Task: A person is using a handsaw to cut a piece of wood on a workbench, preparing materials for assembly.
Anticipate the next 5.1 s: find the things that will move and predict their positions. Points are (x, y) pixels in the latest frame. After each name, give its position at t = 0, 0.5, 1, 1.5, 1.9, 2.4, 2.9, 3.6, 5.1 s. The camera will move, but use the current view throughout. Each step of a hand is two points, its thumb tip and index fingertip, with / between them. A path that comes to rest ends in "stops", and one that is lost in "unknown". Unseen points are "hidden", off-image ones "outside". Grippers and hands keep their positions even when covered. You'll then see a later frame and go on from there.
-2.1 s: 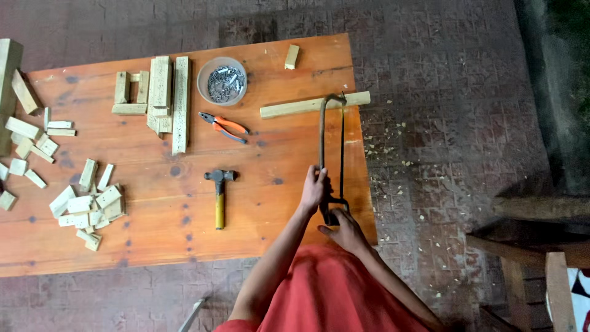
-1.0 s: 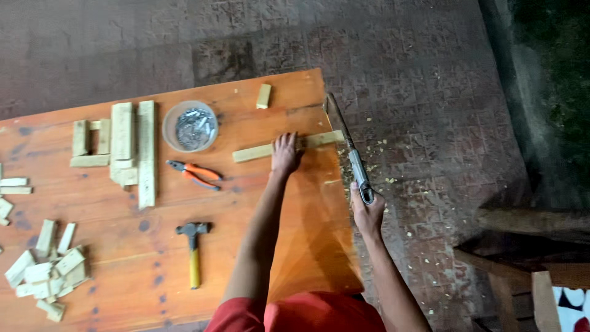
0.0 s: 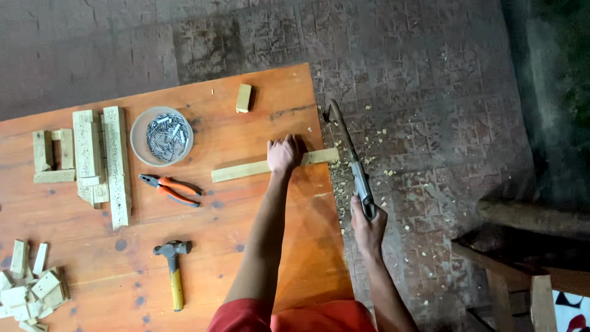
hacksaw with grey handle: (355, 160) (345, 140) (353, 153) (338, 117) (348, 146) (349, 162) (342, 124) (352, 144) (356, 171)
left hand: (298, 139)/(294, 147) (297, 137)/(295, 145) (292, 135)/(293, 145) (309, 145)/(302, 145) (317, 162)/(303, 142) (314, 165)/(305, 146) (318, 162)/(310, 148) (319, 160)/(312, 147) (321, 160)/(314, 145)
right hand: (352, 198)/(352, 218) (340, 173)/(340, 191) (345, 190)/(345, 209) (332, 147)/(333, 158) (343, 184)/(341, 198) (344, 203)/(346, 228) (337, 154)/(336, 167) (346, 181)/(347, 192) (352, 216)/(351, 233)

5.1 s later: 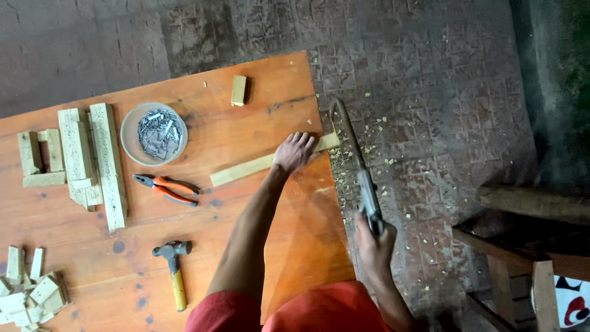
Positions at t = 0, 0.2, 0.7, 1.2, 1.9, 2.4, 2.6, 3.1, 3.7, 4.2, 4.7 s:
hacksaw with grey handle: (361, 167) (357, 162) (365, 173) (370, 144) (378, 163) (362, 129) (378, 175) (359, 125) (357, 120) (362, 131) (375, 179)
left hand: (322, 153)/(314, 138) (322, 151)/(311, 139) (304, 161)/(295, 148) (310, 164)/(303, 151) (309, 164)/(302, 151) (308, 163)/(304, 147) stops
right hand: (358, 215)/(357, 233) (356, 209)/(356, 225) (367, 220)/(357, 231) (364, 181)/(368, 198) (369, 204)/(370, 227) (355, 167)/(356, 179) (372, 222)/(374, 246) (355, 160)/(356, 174) (349, 154)/(351, 169) (352, 165)/(357, 177) (370, 230)/(370, 260)

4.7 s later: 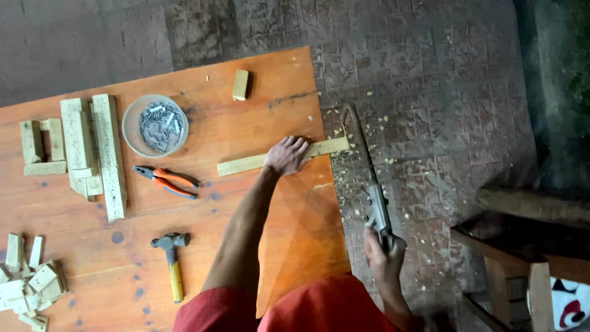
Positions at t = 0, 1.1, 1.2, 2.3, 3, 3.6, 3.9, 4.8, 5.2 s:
hacksaw with grey handle: (373, 178) (355, 110) (354, 111) (364, 137) (367, 148) (362, 127) (371, 168) (365, 159) (364, 137)
right hand: (366, 228)/(366, 258) (347, 134)/(348, 146) (348, 139)/(348, 150) (360, 167)/(363, 177) (376, 172)/(365, 199) (352, 170)/(357, 163) (387, 209)/(372, 239) (368, 205)/(361, 217) (376, 154)/(362, 186)

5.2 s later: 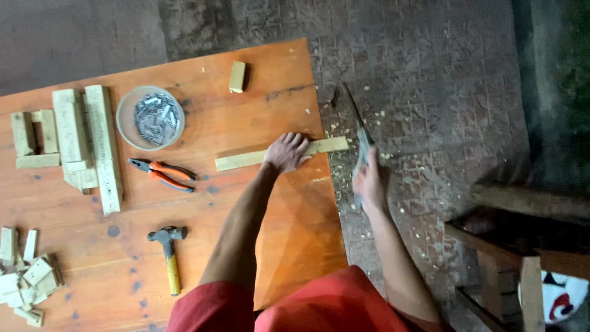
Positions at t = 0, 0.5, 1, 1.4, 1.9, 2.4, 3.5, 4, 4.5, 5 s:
hacksaw with grey handle: (362, 130) (358, 121) (374, 148) (351, 109) (376, 169) (348, 106) (349, 107) (379, 174) (351, 109) (380, 164)
left hand: (310, 159)/(306, 141) (318, 160)/(316, 135) stops
right hand: (374, 147)/(360, 180) (363, 149)/(354, 176) (385, 167)/(372, 194) (359, 127)/(349, 154) (365, 218)/(372, 233) (346, 124)/(347, 140) (344, 134)/(345, 143) (375, 217)/(383, 245) (344, 138)/(346, 152) (371, 200)/(373, 226)

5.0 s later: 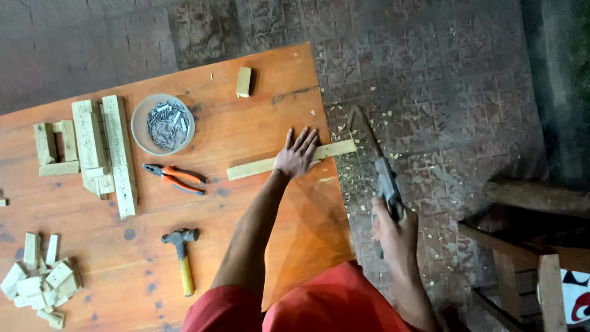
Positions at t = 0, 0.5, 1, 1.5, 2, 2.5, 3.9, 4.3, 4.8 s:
hacksaw with grey handle: (382, 160) (353, 112) (352, 107) (357, 112) (373, 157) (360, 120) (355, 115) (369, 159) (354, 115)
right hand: (374, 196)/(377, 222) (352, 133)/(353, 142) (357, 109)/(350, 133) (366, 135)/(357, 157) (391, 195)/(374, 218) (369, 140)/(362, 160) (366, 134)/(357, 157) (382, 187)/(369, 215) (362, 124)/(354, 149)

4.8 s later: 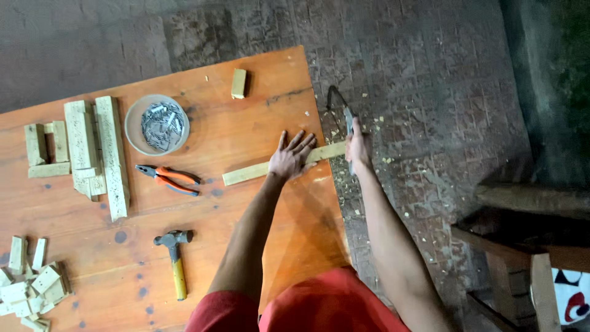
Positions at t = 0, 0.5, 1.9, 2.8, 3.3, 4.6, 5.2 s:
hacksaw with grey handle: (347, 111) (363, 154) (350, 112) (355, 127) (367, 162) (362, 138) (362, 141)
right hand: (354, 119)/(347, 144) (376, 178)/(367, 214) (359, 126)/(349, 150) (365, 158)/(352, 176) (379, 197)/(372, 228) (375, 162)/(369, 179) (354, 185)/(357, 186)

